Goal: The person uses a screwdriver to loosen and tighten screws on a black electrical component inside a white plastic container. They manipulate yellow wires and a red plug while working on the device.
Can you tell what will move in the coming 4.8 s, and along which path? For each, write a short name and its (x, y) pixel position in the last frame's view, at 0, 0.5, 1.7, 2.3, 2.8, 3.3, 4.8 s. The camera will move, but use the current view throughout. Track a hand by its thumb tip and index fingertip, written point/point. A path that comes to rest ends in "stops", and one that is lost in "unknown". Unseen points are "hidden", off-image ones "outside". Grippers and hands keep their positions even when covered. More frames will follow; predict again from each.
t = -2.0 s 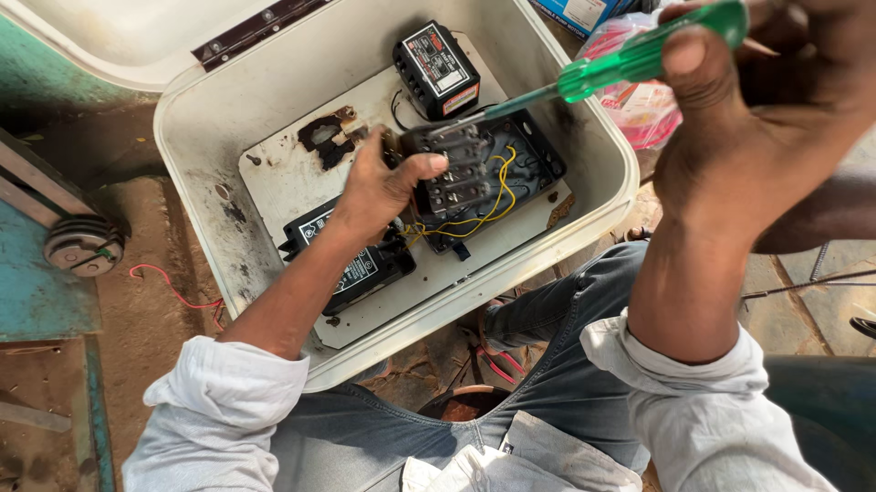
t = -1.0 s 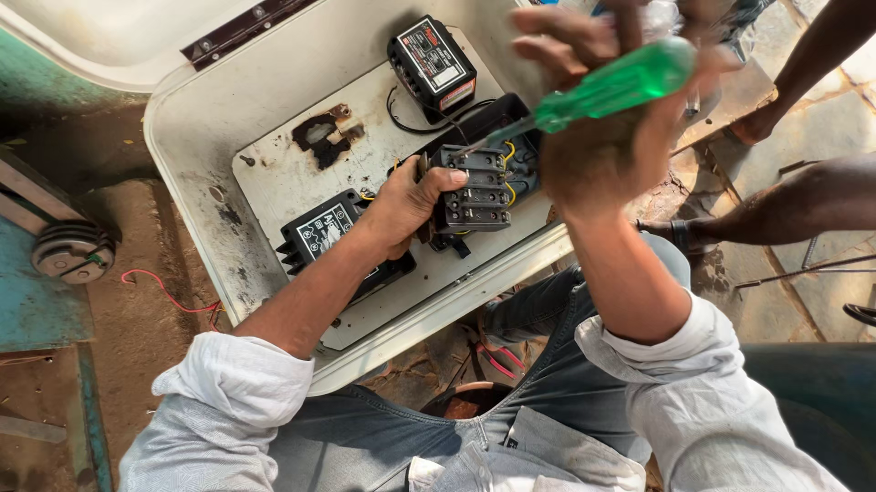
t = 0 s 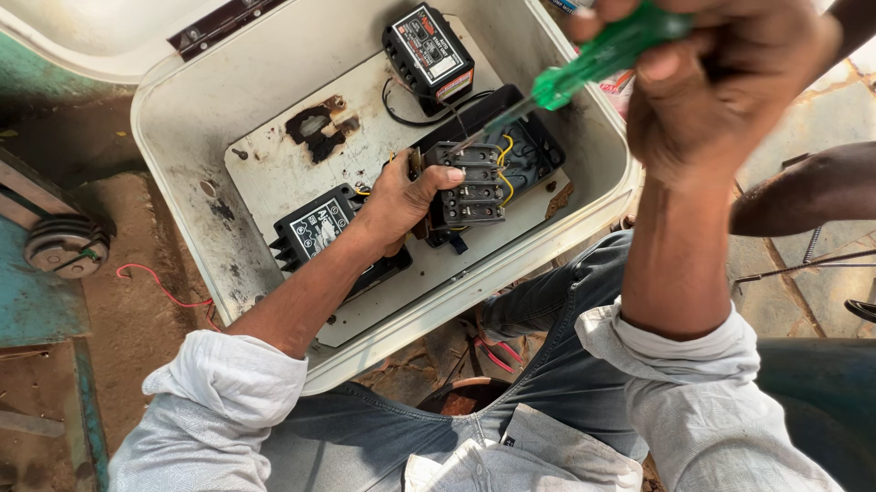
green-handled screwdriver: (554, 87) (565, 75) (565, 64) (508, 48) (551, 36) (612, 35) (542, 86)
left hand: (455, 172)/(442, 166) (455, 173)/(438, 160) (452, 166)/(439, 177) (458, 167)/(449, 177) (453, 168)/(447, 170) (444, 158)/(423, 156) (408, 123)/(436, 153)
right hand: (625, 9)/outside (644, 10)/(647, 16) (648, 19)/outside (472, 103)/(476, 63) (505, 71)/(534, 25) (567, 41)/outside (479, 134)/(516, 80)

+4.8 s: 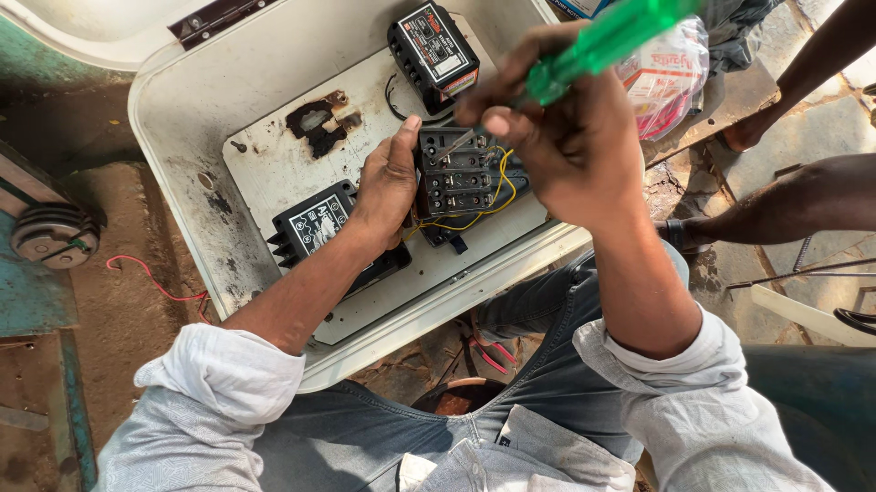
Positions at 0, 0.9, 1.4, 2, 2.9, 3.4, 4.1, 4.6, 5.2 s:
green-handled screwdriver: (547, 82) (582, 99) (554, 81) (558, 62) (546, 67) (538, 66) (571, 85) (570, 89) (543, 129)
black contactor block with screw terminals: (452, 171) (455, 170) (450, 171) (451, 172) (448, 170) (449, 171) (418, 130) (426, 139) (430, 149)
left hand: (409, 118)/(435, 150) (400, 123)/(421, 159) (396, 119)/(420, 157) (400, 124)/(426, 162) (396, 122)/(435, 149) (401, 122)/(425, 144) (424, 116)/(379, 121) (356, 98)/(410, 119) (368, 110)/(407, 133)
right hand: (482, 130)/(521, 76) (676, 28)/(663, 24) (660, 6)/(611, 65) (638, 0)/outside (619, 15)/(638, 30) (609, 42)/(638, 17) (582, 60)/(609, 46) (606, 76)/(670, 41) (566, 115)/(637, 48)

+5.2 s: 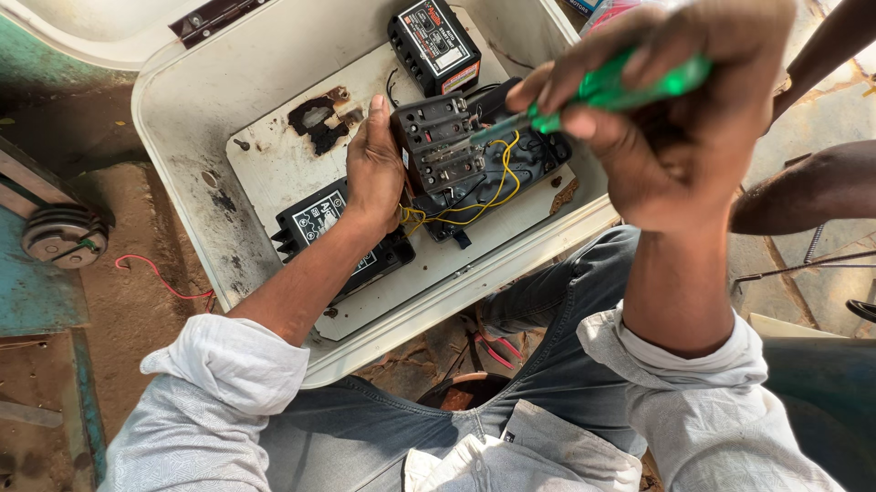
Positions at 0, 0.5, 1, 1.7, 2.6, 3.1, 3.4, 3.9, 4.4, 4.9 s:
green-handled screwdriver: (550, 118) (563, 123) (530, 162) (551, 105) (549, 118) (611, 77) (577, 78) (552, 80) (580, 58) (643, 55)
black contactor block with screw terminals: (435, 144) (434, 146) (442, 155) (439, 156) (452, 166) (434, 159) stops
left hand: (373, 104)/(412, 127) (369, 102)/(402, 133) (388, 106)/(425, 131) (385, 106)/(426, 129) (410, 116)/(430, 138) (392, 107)/(421, 135) (391, 106)/(419, 133) (392, 108)/(416, 143) (392, 106)/(415, 139) (434, 120)/(400, 130)
right hand: (573, 103)/(646, 33) (618, 71)/(714, 9) (551, 62)/outside (590, 78)/(639, 22) (778, 11)/(658, 63) (589, 47)/outside (605, 45)/outside (577, 61)/outside (617, 24)/outside (616, 24)/outside

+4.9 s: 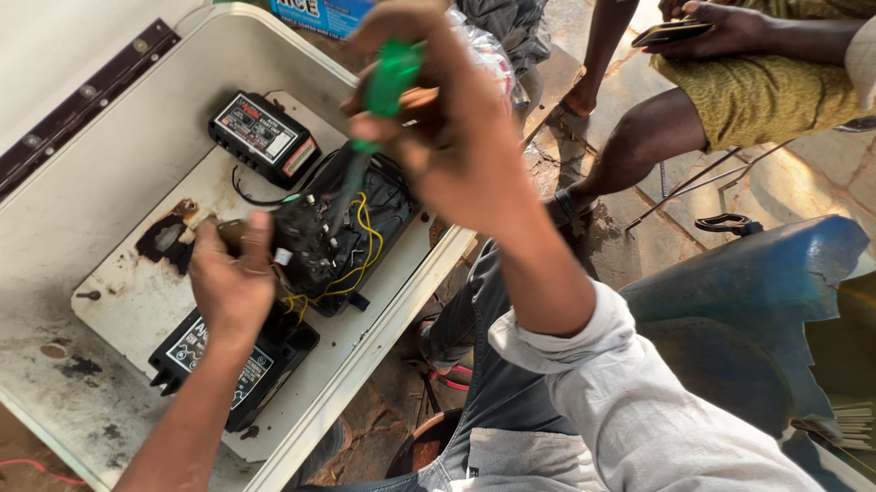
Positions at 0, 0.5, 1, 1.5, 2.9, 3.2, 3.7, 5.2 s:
green-handled screwdriver: (368, 134) (375, 138) (360, 150) (345, 166) (335, 248) (369, 212) (349, 202) (313, 176)
black contactor block with screw terminals: (290, 243) (267, 227) (250, 227) (255, 223) (289, 242) (290, 242) (276, 246) (270, 237)
left hand: (272, 215)/(248, 232) (233, 208)/(221, 224) (162, 220)/(223, 215) (170, 215)/(238, 222) (222, 213)/(263, 224) (227, 215)/(259, 224) (207, 211)/(253, 222) (203, 214)/(251, 221)
right hand: (337, 116)/(357, 38) (371, 143)/(350, 90) (374, 122)/(425, 53) (356, 143)/(405, 56) (399, 203)/(373, 204) (372, 119)/(333, 101) (340, 225)/(361, 146) (322, 157)/(307, 84)

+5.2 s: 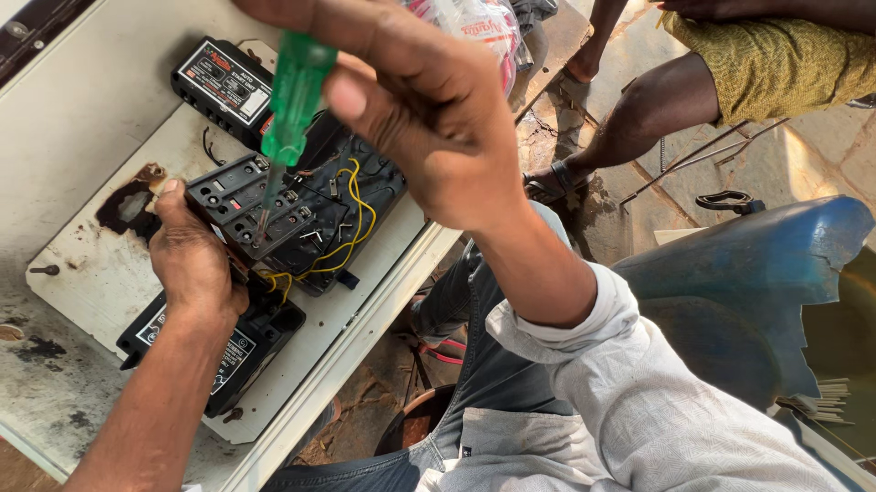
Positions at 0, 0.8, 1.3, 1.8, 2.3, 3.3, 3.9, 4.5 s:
green-handled screwdriver: (285, 141) (361, 106) (377, 44) (384, 76) (325, 112) (316, 169) (370, 132) (284, 153)
black contactor block with screw terminals: (248, 208) (275, 205) (235, 199) (238, 218) (246, 217) (281, 218) (285, 225) (268, 225)
left hand: (167, 181)/(225, 190) (310, 227)/(234, 211) (183, 188)/(215, 183) (194, 207)/(195, 195) (204, 205)/(222, 192) (254, 209)/(240, 196) (265, 217)/(243, 203) (239, 214)/(231, 218)
right hand: (296, 116)/(274, 15) (344, 49)/(355, 42) outside (474, 32)/outside (407, 96)/(433, 40) (489, 107)/(451, 167) (560, 47)/(457, 96) (405, 78)/(361, 78)

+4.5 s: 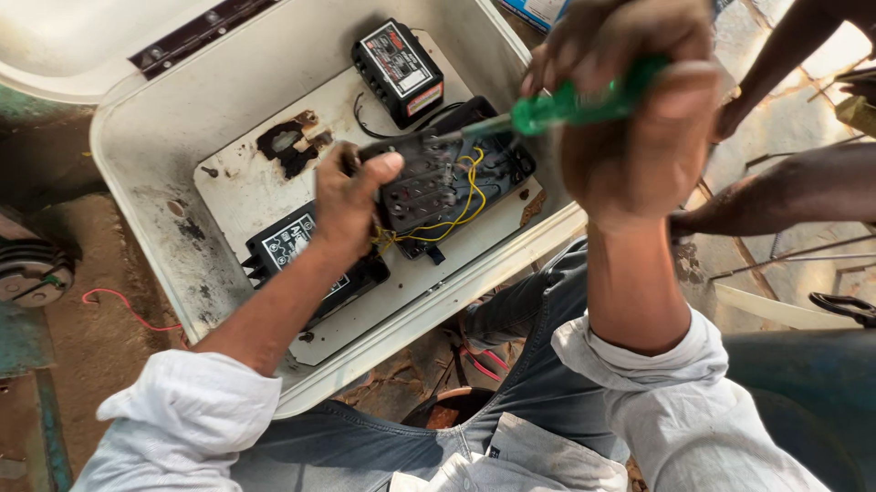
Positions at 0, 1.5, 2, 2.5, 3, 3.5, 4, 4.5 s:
green-handled screwdriver: (531, 116) (518, 70) (515, 68) (574, 61) (602, 47) (559, 75) (531, 104) (530, 117)
black contactor block with screw terminals: (409, 182) (412, 182) (415, 184) (417, 180) (389, 162) stops
left hand: (395, 164)/(379, 166) (395, 156)/(395, 167) (399, 156)/(395, 166) (443, 204)/(386, 151) (375, 142)/(358, 136) (366, 137)/(360, 137) (367, 143)/(362, 144) (370, 145)/(373, 149)
right hand: (693, 80)/(621, 73) (603, 6)/(608, 3) (595, 18)/(609, 21) (580, 13)/(591, 20) (667, 37)/(721, 21) (603, 49)/(673, 17) (579, 108)/(630, 87) (690, 131)/(635, 136)

